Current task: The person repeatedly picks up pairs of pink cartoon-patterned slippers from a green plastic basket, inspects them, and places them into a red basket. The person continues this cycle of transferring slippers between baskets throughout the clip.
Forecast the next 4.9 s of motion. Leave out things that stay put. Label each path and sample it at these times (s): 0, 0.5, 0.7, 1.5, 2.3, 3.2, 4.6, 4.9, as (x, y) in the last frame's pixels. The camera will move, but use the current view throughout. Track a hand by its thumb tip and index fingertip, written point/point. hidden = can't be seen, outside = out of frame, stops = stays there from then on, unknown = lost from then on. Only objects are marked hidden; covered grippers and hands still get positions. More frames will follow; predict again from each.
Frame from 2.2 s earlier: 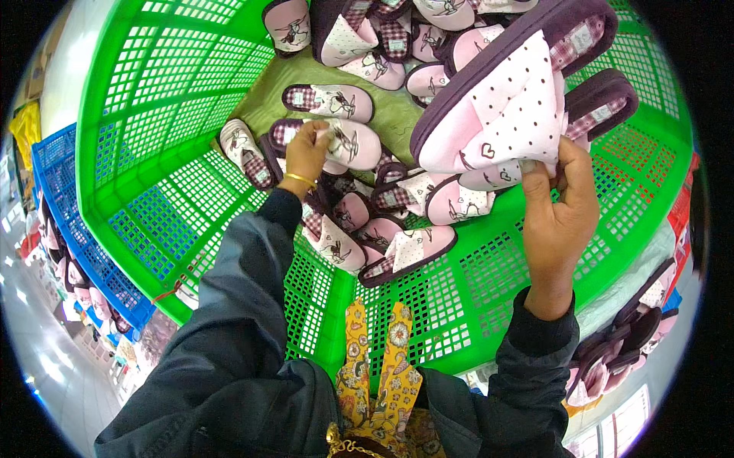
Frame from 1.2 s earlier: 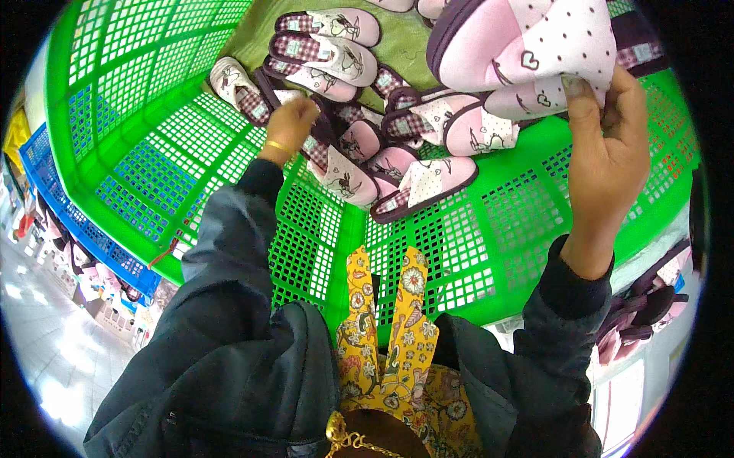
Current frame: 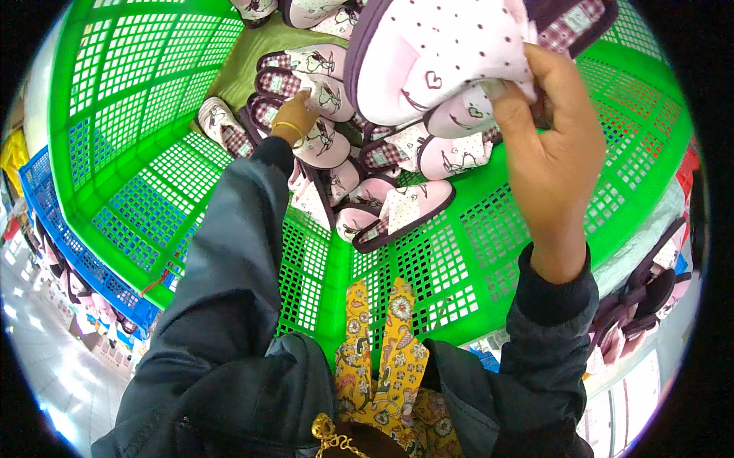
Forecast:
pair of pink cartoon slippers: (459, 57) (600, 187) hidden (547, 394) (556, 398) (556, 398) hidden hidden
pink cartoon slipper: (307, 93) (266, 154) (231, 338) (365, 427) (632, 383) (627, 368) hidden hidden
pink cartoon slipper: (305, 134) (335, 250) (339, 414) outside (616, 404) (608, 381) hidden hidden
pink cartoon slipper: (456, 155) hidden hidden hidden hidden hidden (471, 140) (477, 113)
left hand: (313, 111)/(306, 93) (265, 178)/(263, 183) (246, 307)/(247, 307) (331, 422)/(336, 417) (617, 392)/(624, 386) (587, 384)/(601, 382) (215, 276)/(211, 275) (219, 284)/(215, 284)
right hand: (503, 83)/(510, 55) (464, 143)/(487, 109) outside (550, 369)/(546, 367) (507, 364)/(511, 356) (527, 401)/(531, 394) (466, 145)/(478, 140) (457, 121)/(471, 129)

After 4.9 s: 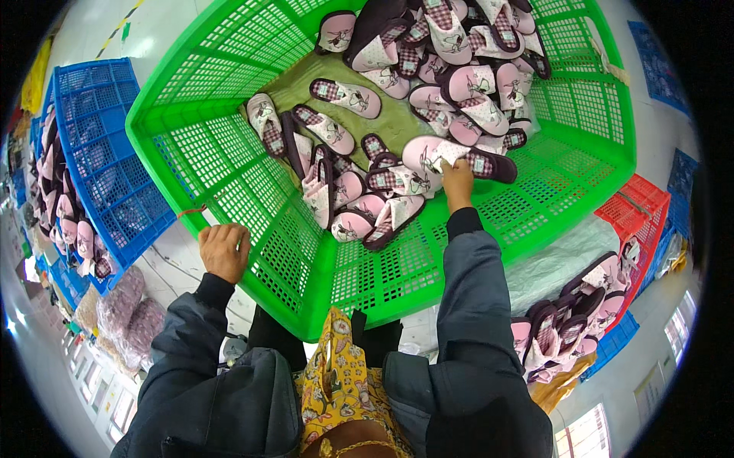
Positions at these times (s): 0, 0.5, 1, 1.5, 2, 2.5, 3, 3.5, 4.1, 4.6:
pink cartoon slipper: (456, 159) (324, 142) (299, 137) (352, 114) (364, 119) (344, 134) (344, 120) (374, 213) (370, 226) (369, 228)
pink cartoon slipper: (346, 97) (346, 97) (346, 97) (346, 97) (346, 97) (346, 97) (352, 92) (382, 174) (376, 185) (376, 184)
pink cartoon slipper: (266, 125) (266, 125) (266, 125) (266, 125) (266, 125) (266, 125) (266, 125) (266, 125) (266, 121) (328, 85)
left hand: (246, 234)/(243, 233) (251, 243)/(249, 238) (253, 247)/(251, 241) (251, 249)/(251, 242) (248, 251)/(250, 244) (249, 258)/(250, 247) (249, 260)/(249, 250) (319, 151)/(313, 147) (264, 113)/(268, 104) (323, 98)/(337, 93)
right hand: (441, 162)/(449, 170) (339, 147)/(341, 150) (314, 147)/(316, 150) (358, 134)/(355, 133) (371, 124)/(374, 110) (361, 117)/(356, 110) (363, 108)/(366, 105) (402, 211)/(402, 199) (406, 218)/(403, 205) (406, 220)/(402, 206)

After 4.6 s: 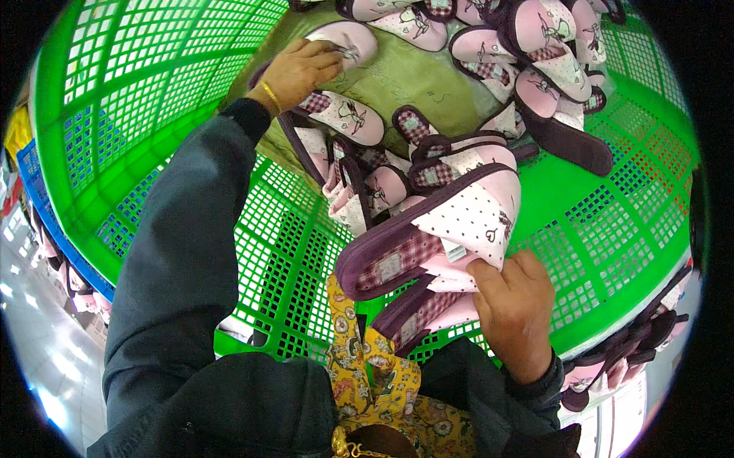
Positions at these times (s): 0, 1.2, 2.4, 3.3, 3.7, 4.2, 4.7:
pink cartoon slipper: (429, 309) (481, 295) (470, 310) (466, 309) (462, 314) stops
pink cartoon slipper: (436, 231) (446, 275) (434, 295) (426, 304) (420, 305) (417, 302) (414, 311)
pink cartoon slipper: (323, 55) (366, 53) stops
pink cartoon slipper: (462, 165) (468, 162) (387, 92) stops
pink cartoon slipper: (428, 262) (428, 262) (462, 218) (386, 136) (384, 114) stops
pink cartoon slipper: hidden hidden (396, 193) (396, 193) (396, 193) (385, 183) (469, 213)
left hand: (321, 75)/(340, 63) (460, 174)/(454, 182) (438, 210)/(436, 223) (375, 141)/(368, 135) (406, 166)/(404, 155) (421, 208)/(425, 193) (492, 195)/(503, 188)
right hand: (486, 288)/(481, 269) (429, 341)/(432, 325) (417, 347)/(417, 331) (412, 338)/(416, 329) (404, 345)/(406, 334) (410, 363)/(412, 348) (408, 356)/(414, 343)

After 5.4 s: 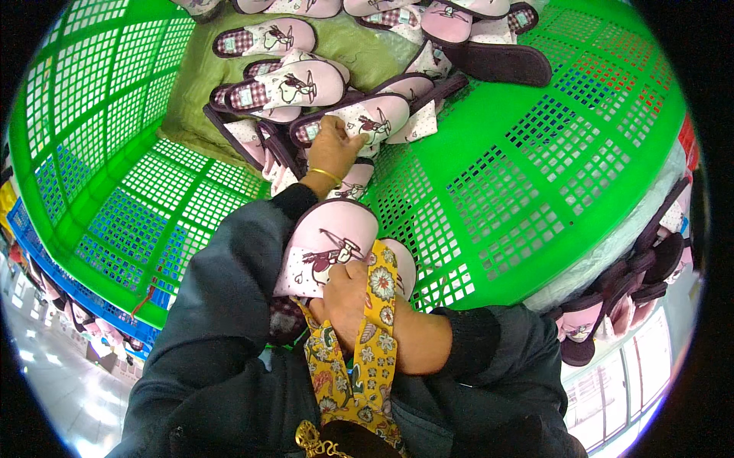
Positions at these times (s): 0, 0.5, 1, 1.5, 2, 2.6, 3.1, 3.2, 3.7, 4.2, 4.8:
pink cartoon slipper: (399, 266) (389, 267) (331, 345) (340, 343) (351, 426) (530, 455) (614, 340) (618, 326) (618, 326) (622, 323) (627, 318)
pink cartoon slipper: (325, 256) (308, 261) (332, 304) (371, 309) outside hidden (616, 378) (622, 363) (622, 371) stops
pink cartoon slipper: (286, 88) (286, 88) (272, 108) (303, 121) (218, 120) (233, 396) (517, 438) (561, 427) (633, 367) (610, 325) (611, 332)
pink cartoon slipper: (353, 121) (298, 132) (280, 149) (253, 133) (181, 144) (220, 371) (448, 428) (498, 429) (633, 379) (614, 321) (615, 328)
left hand: (364, 138)/(341, 128) (299, 125)/(268, 111) (269, 124)/(265, 123) (289, 139)/(291, 133) (213, 158)/(210, 154) (192, 379)/(189, 368) outside/(453, 451) (500, 456)/(512, 447) (625, 381)/(628, 376) (613, 321)/(615, 316) (608, 327)/(613, 328)
right hand: (330, 321)/(336, 305) (328, 308)/(333, 300) (329, 260)/(323, 253) (332, 272)/(330, 265) (336, 350)/(332, 346) (534, 421)/(548, 413) (605, 325)/(603, 322) (610, 311)/(608, 307) (604, 318)/(603, 313) (527, 357)/(529, 352) (537, 360)/(539, 354)

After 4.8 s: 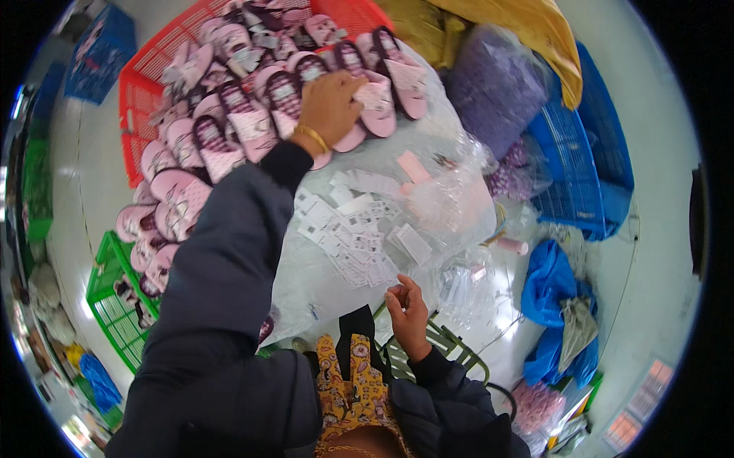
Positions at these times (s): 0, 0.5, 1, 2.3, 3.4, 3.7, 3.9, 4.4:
pink cartoon slipper: (228, 333) (228, 333) (228, 333) (240, 326) (208, 346) (218, 360) (221, 355) (223, 355)
left hand: (359, 105)/(363, 82) (207, 368)/(203, 366) (247, 415)/(247, 414) (237, 413)/(235, 414) (246, 419)/(243, 416) (239, 414)/(235, 413) (255, 422)/(252, 417) (248, 417)/(246, 416)
right hand: (389, 296)/(399, 279) (262, 358)/(259, 348) (230, 415)/(227, 406) (251, 327)/(246, 324) (212, 343)/(211, 343) (220, 356)/(217, 357) (219, 344)/(215, 343) (237, 319)/(236, 314)

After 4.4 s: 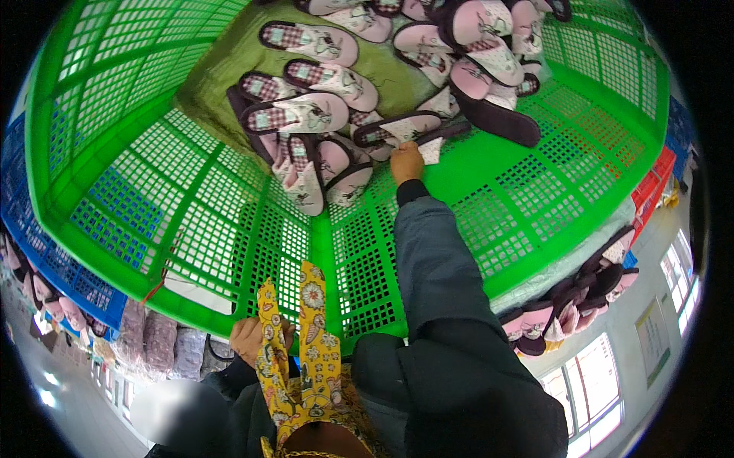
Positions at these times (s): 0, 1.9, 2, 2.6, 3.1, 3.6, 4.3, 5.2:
pink cartoon slipper: (296, 114) (296, 114) (296, 114) (296, 114) (296, 114) (296, 114) (298, 112) (235, 88)
pink cartoon slipper: (398, 129) (389, 88) (389, 104) (320, 131) (304, 157) (312, 154) (313, 148) (274, 101)
left hand: (284, 329)/(280, 326) (283, 324)/(279, 318) (283, 325)/(280, 319) (279, 332)/(278, 321) (280, 329)/(276, 320) (289, 163)/(267, 146) (303, 139)/(281, 115) (245, 95)/(248, 90)
right hand: (394, 150)/(402, 147) (390, 99)/(398, 96) (389, 107)/(399, 103) (334, 158)/(334, 151) (289, 198)/(287, 196) (362, 240)/(366, 241) (336, 281)/(341, 280) (348, 259)/(352, 262)

